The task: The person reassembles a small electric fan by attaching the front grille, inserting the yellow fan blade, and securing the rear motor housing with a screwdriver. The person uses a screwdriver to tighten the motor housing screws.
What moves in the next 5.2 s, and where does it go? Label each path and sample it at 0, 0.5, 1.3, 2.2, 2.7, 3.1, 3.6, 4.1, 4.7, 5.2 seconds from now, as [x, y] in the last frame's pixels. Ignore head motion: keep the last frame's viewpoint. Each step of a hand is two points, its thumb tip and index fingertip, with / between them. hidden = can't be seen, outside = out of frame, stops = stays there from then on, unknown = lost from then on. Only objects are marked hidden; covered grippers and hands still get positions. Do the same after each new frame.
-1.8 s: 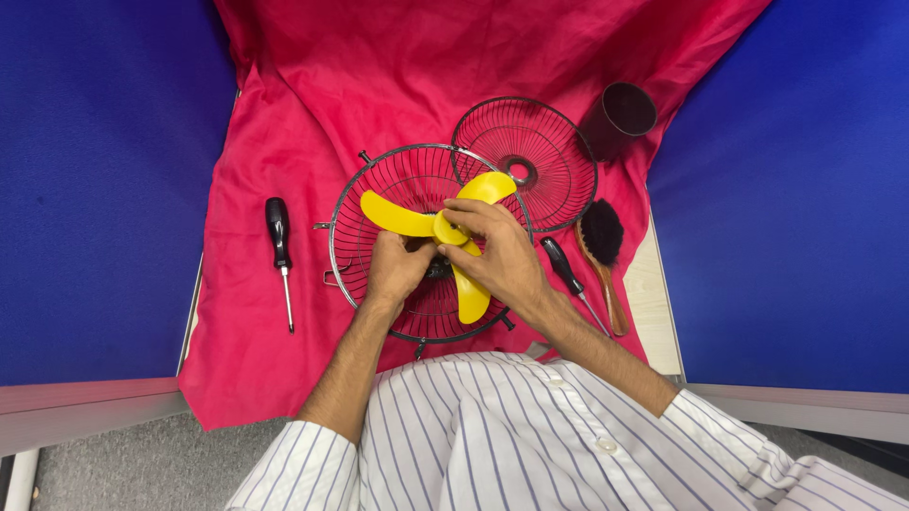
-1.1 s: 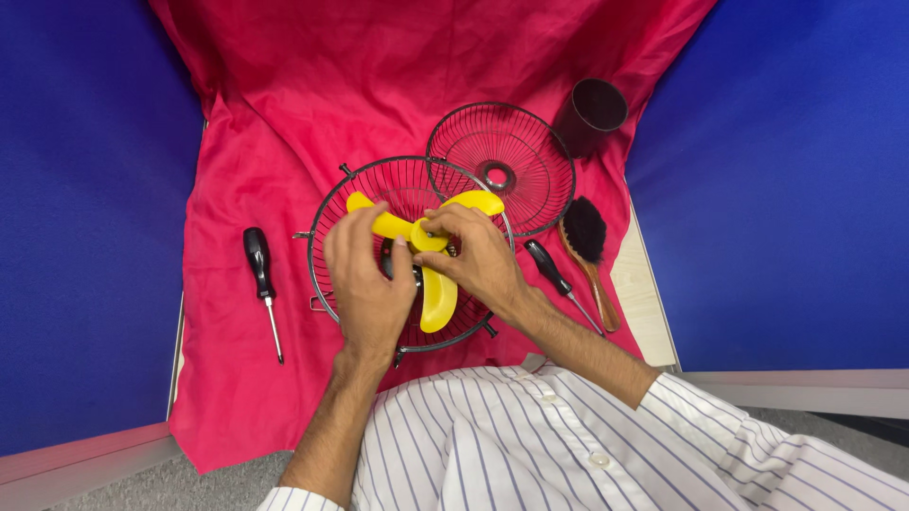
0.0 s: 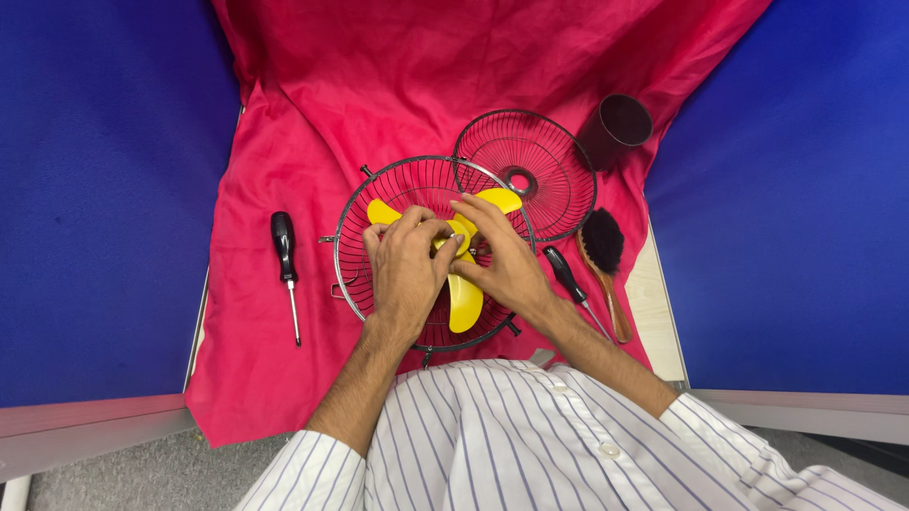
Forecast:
fan motor body with rear wire grille: [435, 257] [433, 260] [434, 257] [442, 259] [444, 266] [455, 259] [447, 259] [444, 256] [453, 257] [451, 260]
left hand: [459, 242]/[447, 234] [458, 243]/[448, 236] [454, 242]/[441, 236] [392, 272]/[397, 248] [467, 301]/[454, 250] [476, 292]/[447, 240] [473, 291]/[450, 242] [429, 268]/[443, 238] [476, 288]/[452, 244] [476, 288]/[450, 241]
right hand: [454, 267]/[455, 201] [507, 222]/[527, 194] [521, 239]/[519, 215] [514, 242]/[509, 220] [510, 231]/[505, 212] [527, 252]/[526, 233] [533, 219]/[554, 185] [439, 272]/[432, 228] [444, 258]/[441, 226] [543, 202]/[559, 183]

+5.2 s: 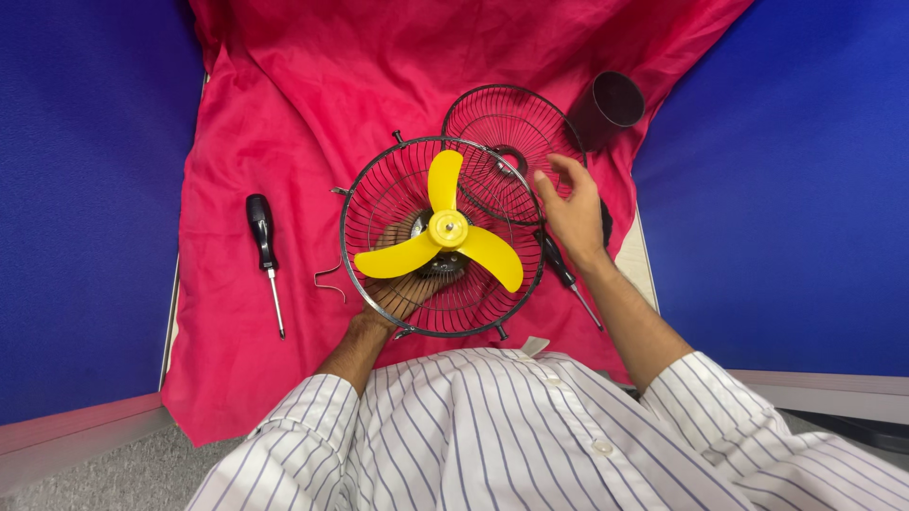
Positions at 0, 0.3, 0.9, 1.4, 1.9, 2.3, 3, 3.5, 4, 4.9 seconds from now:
black wire front grille with centre ring: [511, 159] [511, 159] [514, 155] [552, 110] [604, 75] [539, 132] [458, 231] [447, 228] [451, 227] [458, 226]
left hand: [468, 270]/[441, 221] [468, 268]/[448, 230] [455, 267]/[432, 221] [459, 272]/[447, 234] [407, 263]/[399, 227] [328, 234]/[325, 217] [338, 230]/[344, 226] [329, 224]/[331, 217] [337, 226]/[339, 216] [340, 223]/[348, 218]
right hand: [537, 180]/[553, 160] [545, 206]/[563, 187] [523, 215]/[523, 203] [593, 129]/[591, 120] [753, 65]/[727, 72] [659, 149]/[644, 149] [562, 231]/[550, 220] [545, 225]/[538, 216] [543, 223]/[539, 217] [493, 135]/[489, 146]

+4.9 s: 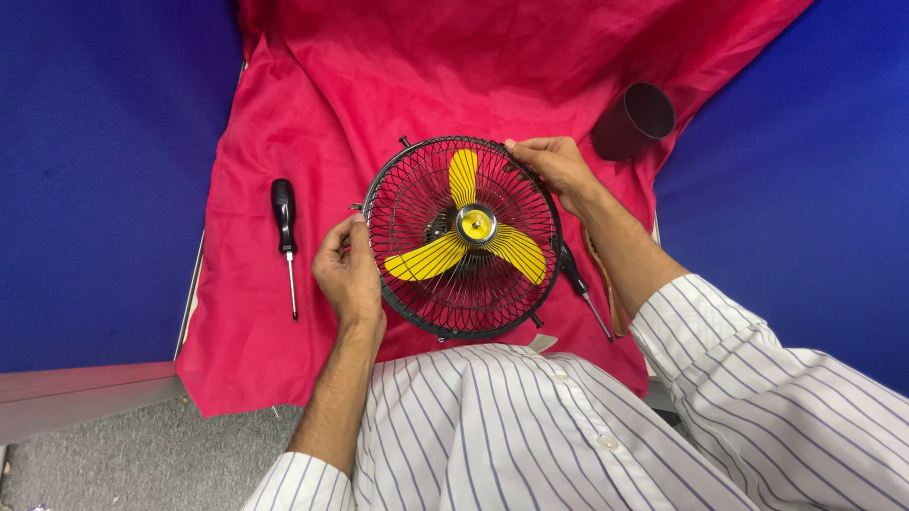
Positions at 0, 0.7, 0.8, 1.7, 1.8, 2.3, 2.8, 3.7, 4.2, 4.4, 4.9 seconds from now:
left hand: [358, 219]/[365, 215] [360, 221]/[365, 217] [357, 223]/[363, 219] [352, 221]/[359, 219] [352, 223]/[358, 219] [358, 215]/[362, 213] [355, 205]/[368, 214] [362, 264]/[365, 254] [370, 261]/[371, 263] [367, 259]/[372, 260] [363, 247]/[371, 255]
right hand: [511, 144]/[506, 155] [527, 153]/[516, 166] [553, 181]/[540, 186] [574, 252]/[556, 253] [573, 247]/[556, 250] [563, 262]/[553, 254] [563, 259]/[552, 254] [565, 267]/[554, 256] [570, 266]/[551, 266] [563, 281]/[543, 280] [551, 281]/[541, 276]

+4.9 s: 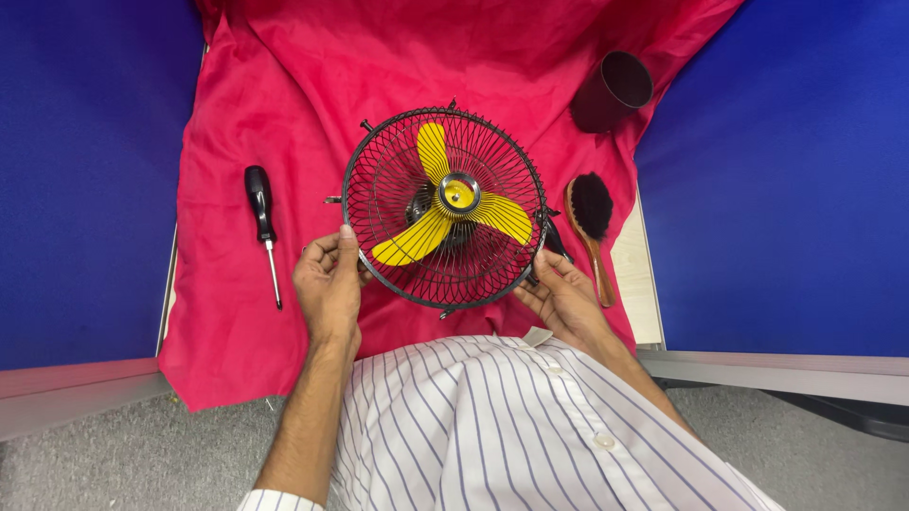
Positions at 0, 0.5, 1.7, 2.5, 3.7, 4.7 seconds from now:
yellow three-blade fan propeller: [454, 197] [454, 191] [448, 188] [449, 192] [453, 181] [466, 181]
black wire front grille with centre ring: [453, 199] [453, 192] [447, 188] [448, 192] [453, 181] [465, 182]
left hand: [346, 230]/[354, 238] [352, 223]/[356, 230] [442, 290]/[443, 300] [445, 286]/[444, 306] [356, 230]/[362, 245] [357, 220]/[352, 201]
right hand: [542, 258]/[532, 253] [520, 276]/[519, 257] [507, 271]/[495, 277] [499, 279]/[490, 284] [545, 155]/[532, 163] [555, 213]/[550, 193]

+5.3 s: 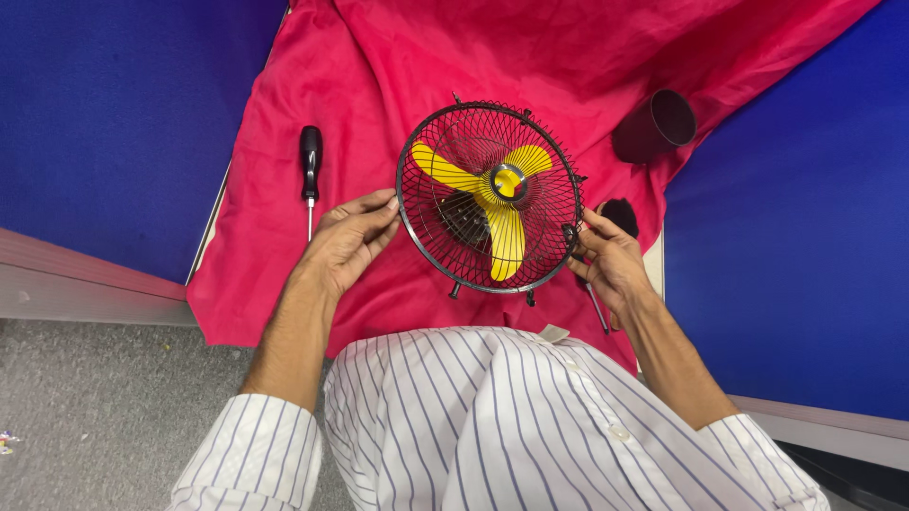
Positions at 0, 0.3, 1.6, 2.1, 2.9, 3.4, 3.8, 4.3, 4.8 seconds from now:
yellow three-blade fan propeller: [503, 185] [501, 197] [504, 211] [494, 200] [498, 199] [498, 201] [485, 197] stops
fan motor body with rear wire grille: [481, 204] [480, 213] [485, 224] [482, 217] [483, 216] [484, 218] [474, 215] stops
black wire front grille with centre ring: [500, 187] [498, 198] [503, 213] [496, 201] [499, 201] [499, 202] [486, 199] [495, 195] [487, 194]
left hand: [391, 207]/[394, 195] [391, 230]/[391, 215] [413, 246]/[415, 220] [421, 147]/[387, 133] [455, 166]/[408, 131] [455, 165]/[440, 145] [441, 157]/[401, 131] stops
right hand: [581, 230]/[576, 209] [579, 228]/[574, 206] [581, 220]/[574, 198] [588, 172]/[576, 168] [551, 180]/[558, 167] [547, 178]/[552, 166] [532, 162]/[562, 150] [613, 146]/[596, 154] [560, 154]/[544, 158]

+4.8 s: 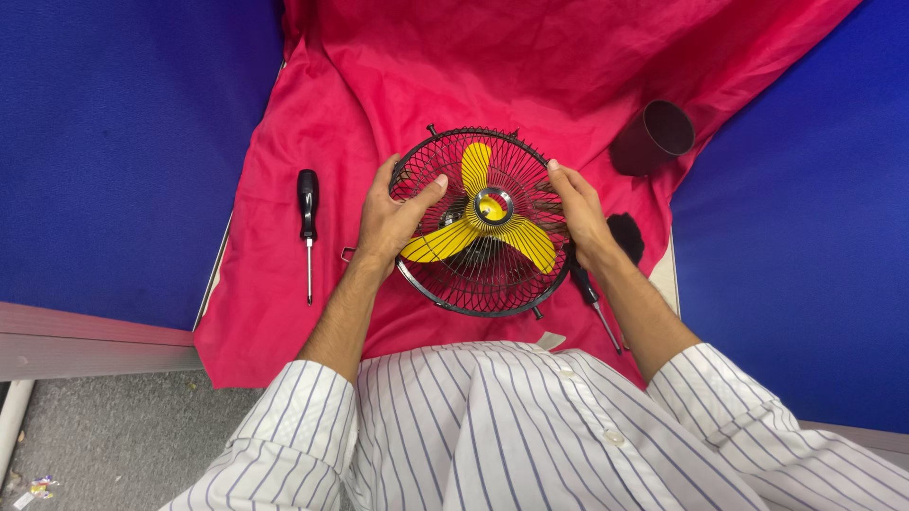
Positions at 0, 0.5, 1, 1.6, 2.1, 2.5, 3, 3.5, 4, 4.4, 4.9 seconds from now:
left hand: [442, 181]/[402, 153] [441, 180]/[400, 157] [442, 182]/[401, 158] [442, 180]/[404, 155] [438, 195]/[382, 182] [433, 199]/[387, 188] [437, 210]/[392, 203] [429, 213]/[387, 202] stops
right hand: [558, 167]/[544, 173] [512, 138]/[523, 113] [515, 143]/[522, 119] [517, 145]/[525, 133] [573, 171]/[562, 179] [558, 211]/[578, 193] [567, 213]/[574, 213] [588, 216]/[568, 219] [578, 214]/[563, 207] [574, 218]/[565, 205] [583, 215]/[570, 215]

